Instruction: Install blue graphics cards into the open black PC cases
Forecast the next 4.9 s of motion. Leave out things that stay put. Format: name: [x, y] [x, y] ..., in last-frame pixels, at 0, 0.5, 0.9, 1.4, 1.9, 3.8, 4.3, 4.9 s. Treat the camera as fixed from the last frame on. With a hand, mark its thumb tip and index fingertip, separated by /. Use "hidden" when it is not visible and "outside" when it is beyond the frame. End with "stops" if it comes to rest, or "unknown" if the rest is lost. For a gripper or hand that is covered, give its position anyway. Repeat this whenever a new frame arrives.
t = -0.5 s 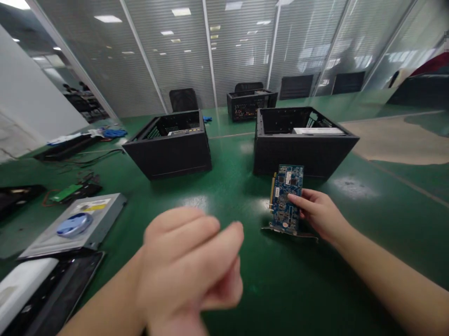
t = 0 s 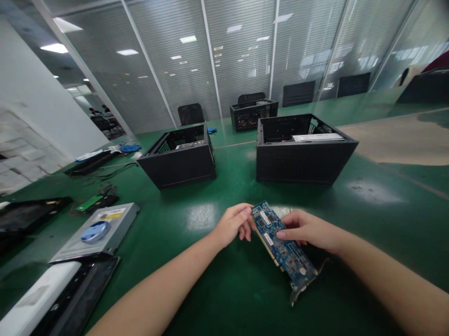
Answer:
blue graphics card: [283, 247] [247, 215] [238, 205] [244, 207] stops
left hand: [254, 209]/[256, 213] [227, 202]/[224, 203] [221, 205]/[218, 201] [225, 213]/[226, 206] [224, 214]/[226, 219] [232, 224]/[229, 212] stops
right hand: [275, 238]/[274, 242] [280, 199]/[277, 198] [261, 221]/[258, 204] [270, 217]/[266, 208] [280, 203]/[272, 204] [272, 213]/[269, 197] stops

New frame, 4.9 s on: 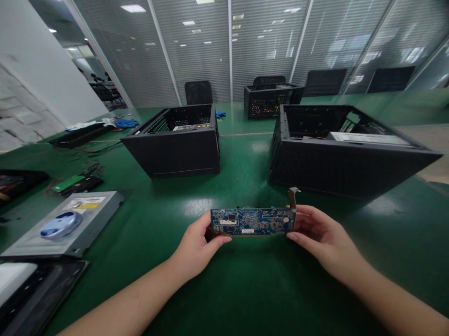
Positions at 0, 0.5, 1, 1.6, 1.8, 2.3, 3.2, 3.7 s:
blue graphics card: [252, 221] [262, 235] [278, 275] [276, 276] [276, 275] [274, 275] [271, 275] [270, 271]
left hand: [230, 237]/[229, 223] [224, 242]/[228, 246] [238, 273]/[239, 281] [238, 270]/[250, 272] [239, 272]/[260, 265] [238, 270]/[253, 253] [238, 278]/[256, 264] [236, 276]/[256, 266]
right hand: [287, 232]/[285, 213] [288, 232]/[290, 224] [292, 234]/[299, 228] [291, 237]/[299, 229] [291, 238]/[299, 230] [290, 235]/[297, 231] [288, 235]/[294, 233] [287, 236]/[293, 232]

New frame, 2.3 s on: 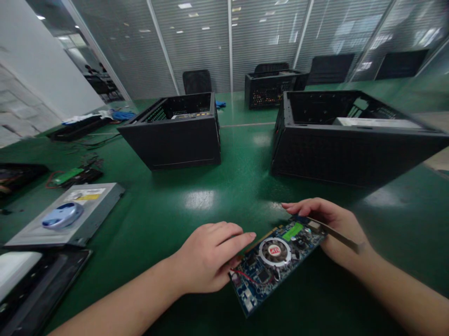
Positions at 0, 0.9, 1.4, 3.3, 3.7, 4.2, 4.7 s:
blue graphics card: [276, 261] [272, 261] [272, 258] [253, 214] [256, 216] [260, 221] [263, 228]
left hand: [240, 257]/[255, 240] [239, 265]/[257, 251] [237, 263]/[257, 253] [235, 236]/[211, 182] [235, 236]/[221, 190] [238, 243]/[224, 194] [237, 250]/[227, 197]
right hand: [291, 223]/[299, 219] [290, 223]/[295, 221] [289, 224]/[295, 221] [288, 233]/[280, 217] [304, 218]/[293, 223] [306, 215]/[302, 235] [312, 224]/[291, 195]

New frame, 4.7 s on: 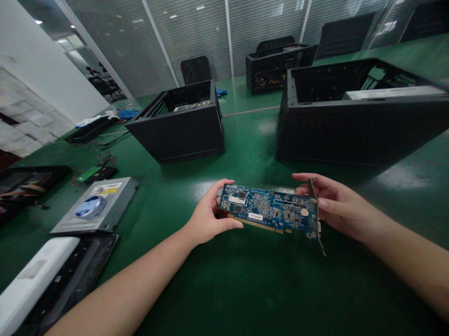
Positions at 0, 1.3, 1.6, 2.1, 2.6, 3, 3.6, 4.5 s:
blue graphics card: [267, 209] [272, 221] [272, 222] [268, 219] [282, 228] [276, 223] [277, 219] [277, 178]
left hand: [243, 229]/[232, 183] [243, 237]/[238, 192] [243, 238]/[236, 192] [249, 244]/[231, 198] [249, 245]/[238, 191] [249, 244]/[241, 189] [250, 237]/[234, 178] [168, 110]/[165, 120]
right hand: [315, 202]/[295, 177] [322, 224]/[318, 207] [322, 224]/[317, 206] unknown

